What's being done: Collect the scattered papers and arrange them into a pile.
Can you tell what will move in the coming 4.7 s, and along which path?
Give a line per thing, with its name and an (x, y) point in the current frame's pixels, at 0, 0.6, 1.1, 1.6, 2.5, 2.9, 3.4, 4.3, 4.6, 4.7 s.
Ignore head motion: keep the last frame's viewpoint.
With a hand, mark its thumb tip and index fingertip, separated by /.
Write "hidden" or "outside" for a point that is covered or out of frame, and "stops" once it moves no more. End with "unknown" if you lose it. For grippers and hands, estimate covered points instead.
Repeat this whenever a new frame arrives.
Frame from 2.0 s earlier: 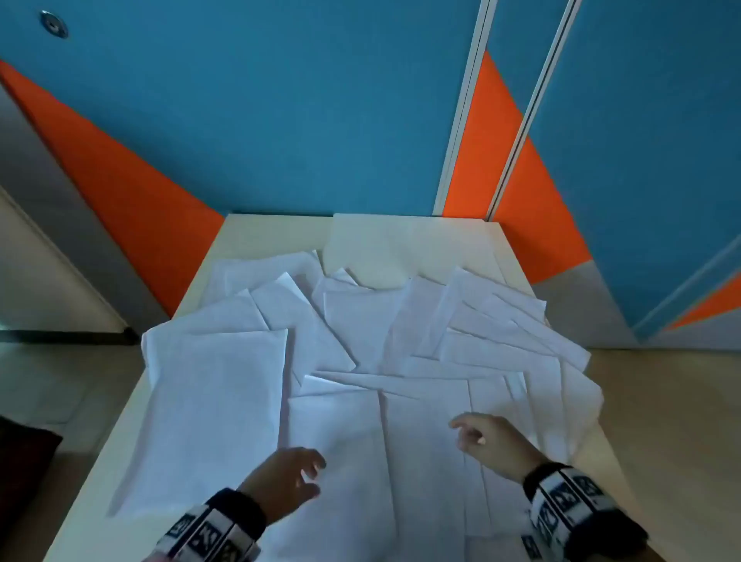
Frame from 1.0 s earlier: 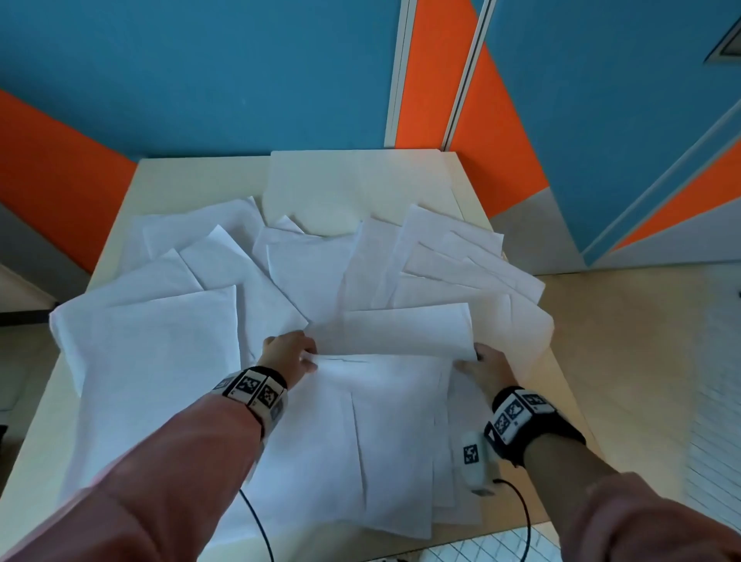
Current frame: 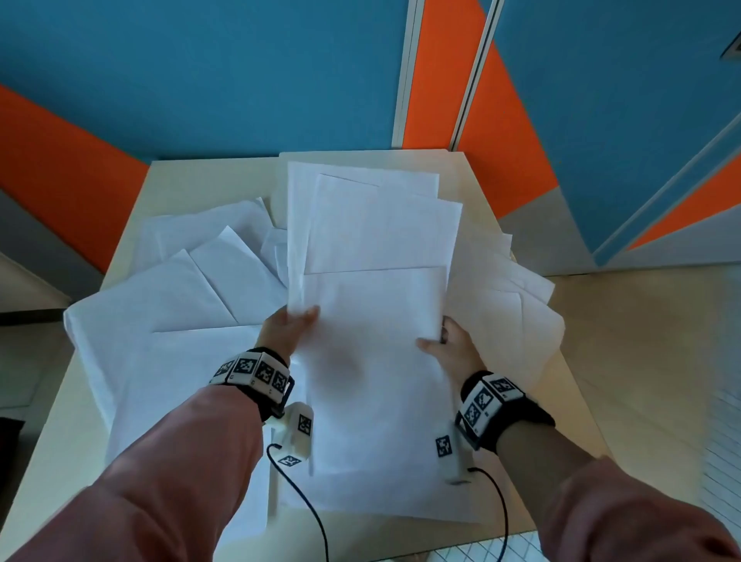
stack of white paper sheets: (373, 324) (387, 300) (391, 329) (348, 339) (327, 335) (330, 339) (325, 334) (368, 336) (388, 337) (387, 337)
small bunch of white paper sheets: (179, 377) (179, 377) (179, 377) (159, 373) (127, 346) (127, 357) (210, 367) hidden hidden hidden
small bunch of white paper sheets: (237, 278) (237, 278) (237, 278) (237, 278) (237, 278) (237, 278) (231, 289) (220, 305) (203, 319) (184, 338)
left hand: (317, 308)/(315, 309) (318, 335)/(332, 342) (185, 409)/(116, 407) (134, 372)/(113, 396) (88, 350)/(84, 360) (73, 346)/(71, 358) (172, 332)/(167, 347) (209, 343)/(185, 345) (160, 342)/(150, 353) (136, 361)/(124, 374)
right hand: (416, 342)/(422, 320) (437, 308)/(439, 298) (438, 310)/(437, 300) (404, 311)/(403, 301) (378, 303)/(391, 295) (388, 315)/(390, 300) (368, 305)/(363, 296) (427, 324)/(432, 318) (439, 323)/(451, 315) (438, 320)/(448, 313)

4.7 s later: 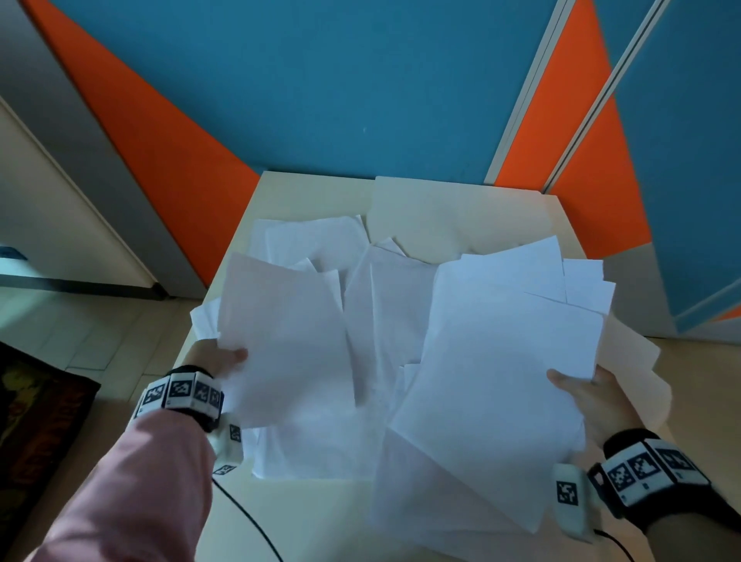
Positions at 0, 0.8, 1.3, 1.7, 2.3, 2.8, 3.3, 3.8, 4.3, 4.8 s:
stack of white paper sheets: (504, 377) (475, 381) (464, 358) (424, 343) (415, 374) (348, 362) (302, 368) (286, 373) (294, 361) (330, 349)
small bunch of white paper sheets: (287, 338) (288, 305) (242, 212) hidden hidden hidden hidden hidden hidden hidden
small bunch of white paper sheets: hidden hidden hidden hidden hidden (539, 459) (539, 459) (527, 442) (543, 375) (492, 344)
left hand: (244, 353)/(230, 362) (251, 317)/(243, 329) (210, 246)/(206, 249) (345, 331)/(343, 327) (369, 369)/(368, 369) (312, 375)/(296, 381) (268, 394)/(259, 395) (251, 404)/(247, 410) (266, 388)/(257, 392) (314, 358)/(310, 360)
right hand: (546, 367)/(553, 361) (519, 369)/(522, 350) (511, 348)/(513, 332) (500, 327)/(491, 325) (468, 385)/(463, 354) (534, 394)/(531, 367) (502, 418)/(491, 349) (545, 362)/(545, 344) (608, 333)/(603, 325) (554, 323)/(549, 313)

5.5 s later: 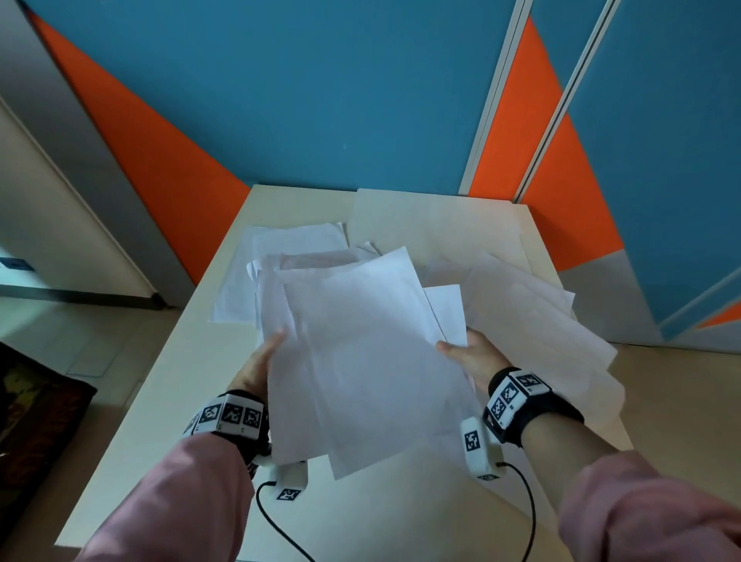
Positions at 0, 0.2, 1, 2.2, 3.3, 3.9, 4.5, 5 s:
stack of white paper sheets: (361, 359) (362, 359) (370, 366) (353, 359) (330, 333) (321, 333) (330, 327) (333, 318)
small bunch of white paper sheets: (556, 371) (556, 371) (556, 371) (556, 371) (556, 371) (556, 371) (509, 399) (539, 327)
left hand: (293, 322)/(321, 338) (307, 356)/(308, 349) (312, 366)/(310, 365) (316, 371)/(326, 358) (300, 344)/(305, 337) (285, 315)/(286, 321) (294, 314)/(296, 313) (298, 304)/(288, 304)
right hand: (437, 345)/(430, 332) (447, 325)/(436, 329) (470, 342)/(459, 344) (394, 345)/(397, 312) (405, 338)/(399, 330) (500, 394)/(521, 398) (554, 422)/(568, 415) (588, 352)/(578, 330)

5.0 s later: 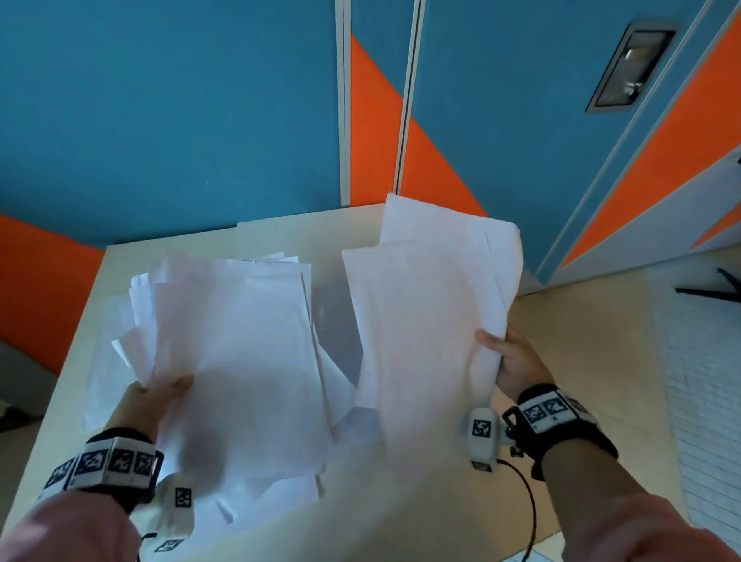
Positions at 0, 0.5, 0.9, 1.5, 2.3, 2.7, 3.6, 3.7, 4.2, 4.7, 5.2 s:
stack of white paper sheets: (237, 377) (286, 369) (281, 382) (275, 377) (242, 388) (229, 388) (290, 396) (282, 398) (236, 413) (231, 420) (260, 410)
small bunch of white paper sheets: (435, 327) (435, 327) (435, 327) (435, 327) (442, 307) (386, 322) hidden hidden hidden hidden hidden
small bunch of white paper sheets: hidden hidden hidden hidden hidden hidden (416, 311) (416, 311) (416, 311) (399, 300) (312, 333)
left hand: (190, 377)/(179, 379) (237, 372)/(244, 365) (251, 388)/(248, 390) (227, 387)/(224, 393) (183, 409)/(175, 420) (178, 390)/(171, 400) (244, 388)/(235, 393) (230, 403)/(222, 403) (186, 430)/(176, 431) (177, 441)/(166, 443) (212, 408)/(204, 406)
right hand: (478, 336)/(469, 314) (330, 355)/(333, 334) (322, 359)/(339, 347) (450, 380)/(511, 362) (456, 329)/(457, 319) (441, 331)/(418, 305) (321, 356)/(326, 350) (334, 344)/(334, 349) (419, 358)/(464, 338) (431, 335)/(434, 329) (361, 348)/(356, 340)

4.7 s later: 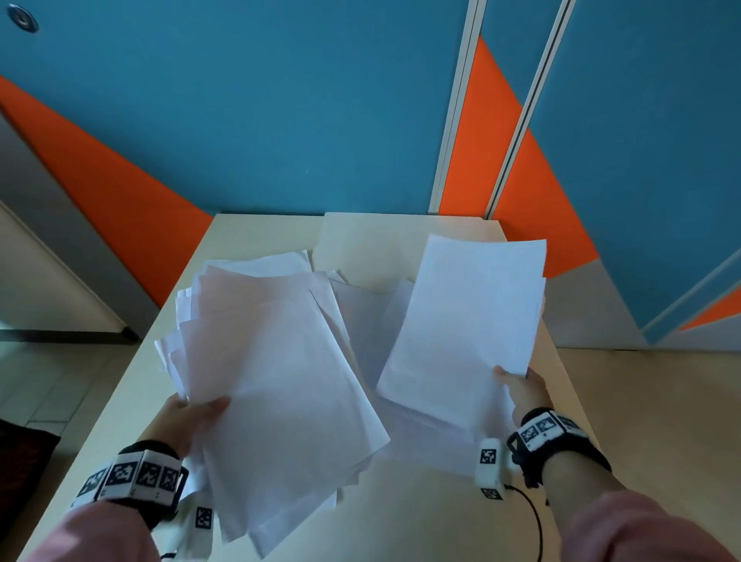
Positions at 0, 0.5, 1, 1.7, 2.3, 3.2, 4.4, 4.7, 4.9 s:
stack of white paper sheets: (276, 400) (302, 400) (321, 387) (460, 341) (523, 351) (500, 374) (385, 382) (364, 382) (371, 377)
small bunch of white paper sheets: (465, 330) (364, 345) hidden hidden hidden hidden hidden hidden hidden
small bunch of white paper sheets: (376, 330) (376, 330) (376, 330) (376, 330) (376, 330) (320, 393) (208, 412) hidden hidden
left hand: (227, 406)/(219, 403) (260, 387)/(255, 380) (278, 403)/(283, 387) (268, 377)/(247, 365) (361, 380)/(310, 360) (292, 376)/(281, 380) (263, 401)/(268, 392) (281, 399)/(303, 381) (318, 407)/(325, 389)
right hand: (494, 373)/(499, 367) (413, 368)/(410, 358) (364, 394)/(372, 373) (493, 350)/(507, 344) (544, 388)/(532, 384) (523, 396)/(525, 390) (427, 397)/(430, 376) (423, 387)/(437, 329) (424, 374)/(435, 342)

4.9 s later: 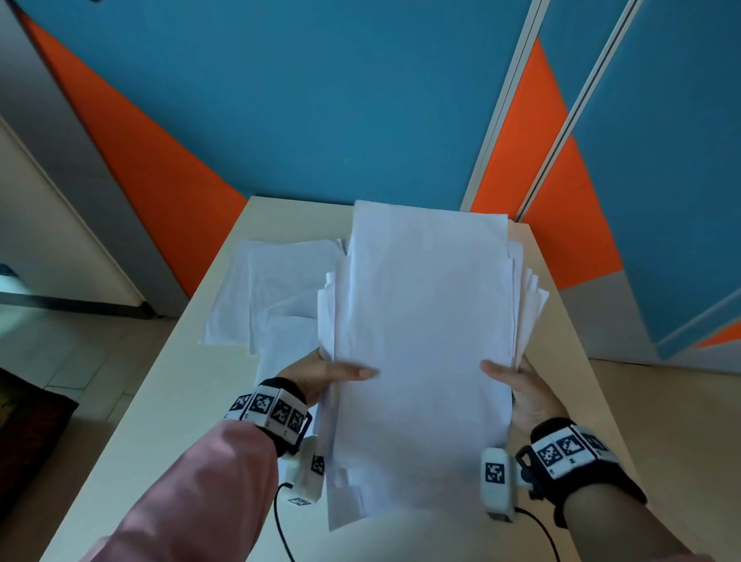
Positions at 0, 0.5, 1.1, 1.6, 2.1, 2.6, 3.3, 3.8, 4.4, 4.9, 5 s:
stack of white paper sheets: (423, 362) (457, 361) (541, 354) (555, 347) (498, 333) (499, 363) (491, 364) (507, 370) (515, 379) (460, 348) (446, 338)
white paper sheet: hidden (344, 305) (344, 305) (387, 308) (392, 298) hidden hidden hidden hidden hidden hidden
small bunch of white paper sheets: (289, 345) (289, 345) (289, 345) (289, 345) (289, 345) (289, 345) (340, 392) (390, 343) (406, 329) (354, 296) (361, 295)
left hand: (377, 385)/(379, 370) (399, 365)/(406, 352) (354, 356)/(308, 333) (340, 330)/(340, 324) (391, 364)/(400, 357) (334, 352)/(321, 347) (301, 382)/(288, 383) (361, 336)/(341, 328) (360, 328)/(344, 325) (328, 303)/(313, 311) (339, 310)/(333, 326)
right hand: (478, 363)/(479, 334) (500, 373)/(505, 359) (589, 376)/(582, 361) (584, 378)/(573, 376) (531, 364)/(513, 362) (538, 382)/(533, 372) (546, 386)/(530, 365) (559, 391)/(542, 375) (574, 402)/(552, 382) (520, 373)/(497, 356) (502, 362)/(483, 345)

